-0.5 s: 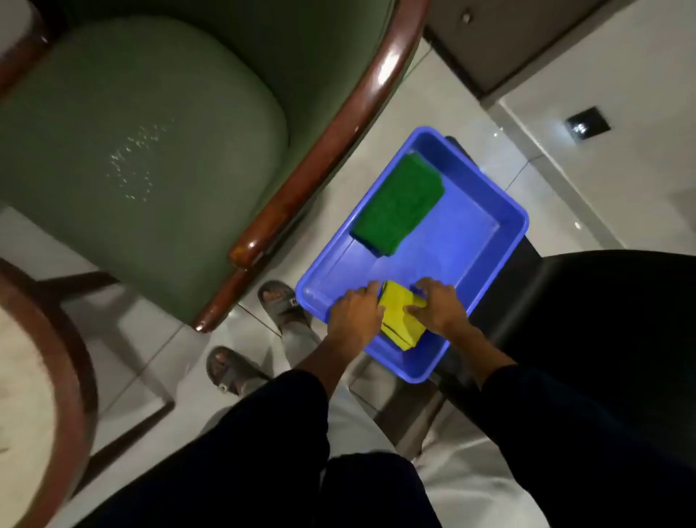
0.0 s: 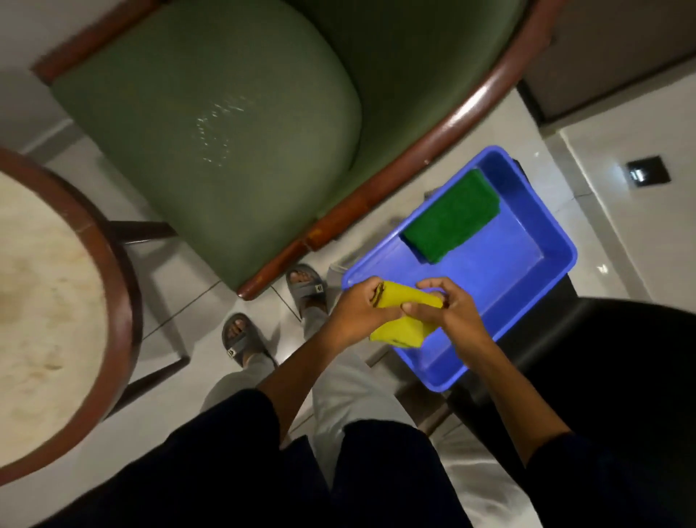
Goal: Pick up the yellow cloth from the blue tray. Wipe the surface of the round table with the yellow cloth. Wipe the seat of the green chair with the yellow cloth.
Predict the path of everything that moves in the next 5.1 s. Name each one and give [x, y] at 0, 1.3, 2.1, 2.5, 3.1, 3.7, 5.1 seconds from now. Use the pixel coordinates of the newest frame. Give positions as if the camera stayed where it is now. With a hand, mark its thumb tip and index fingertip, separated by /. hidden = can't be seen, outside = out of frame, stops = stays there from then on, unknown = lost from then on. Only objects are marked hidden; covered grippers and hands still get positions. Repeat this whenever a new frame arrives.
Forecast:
yellow cloth: [406, 314] outside outside [145, 190] [215, 60] [234, 131] [137, 190]
left hand: [406, 312]/[386, 304] outside outside [1, 169]/outside [37, 128]/[27, 85] [43, 123]/[33, 80] [71, 141]/[65, 99]
right hand: [404, 310]/[416, 292] outside outside/[20, 228] [131, 191]/[144, 150] [173, 43]/[214, 25] [205, 134]/[229, 112] [124, 226]/[115, 180]

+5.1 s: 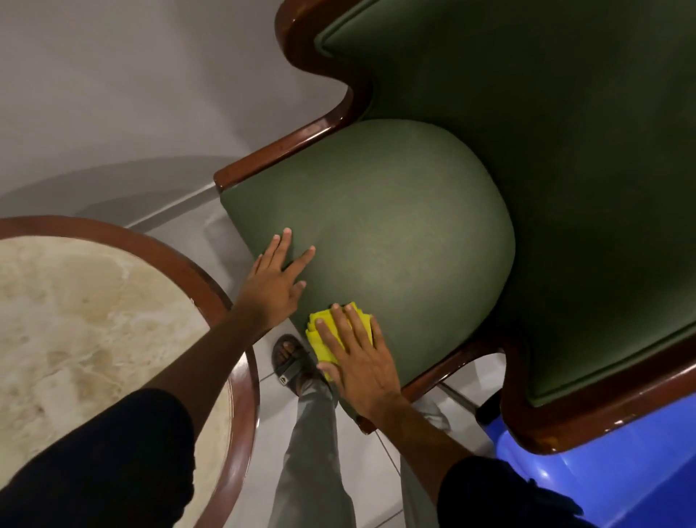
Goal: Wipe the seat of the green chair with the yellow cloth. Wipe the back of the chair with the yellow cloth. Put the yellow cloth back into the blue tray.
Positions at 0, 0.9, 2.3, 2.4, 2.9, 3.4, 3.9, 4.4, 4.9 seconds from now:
yellow cloth: [339, 331] [414, 281] outside outside outside outside outside outside outside
left hand: [302, 281]/[309, 246] [415, 282]/[402, 258] outside outside outside [680, 34]/outside outside outside outside/[679, 423]
right hand: [319, 362]/[324, 318] [439, 273]/[465, 225] outside outside outside outside outside outside outside

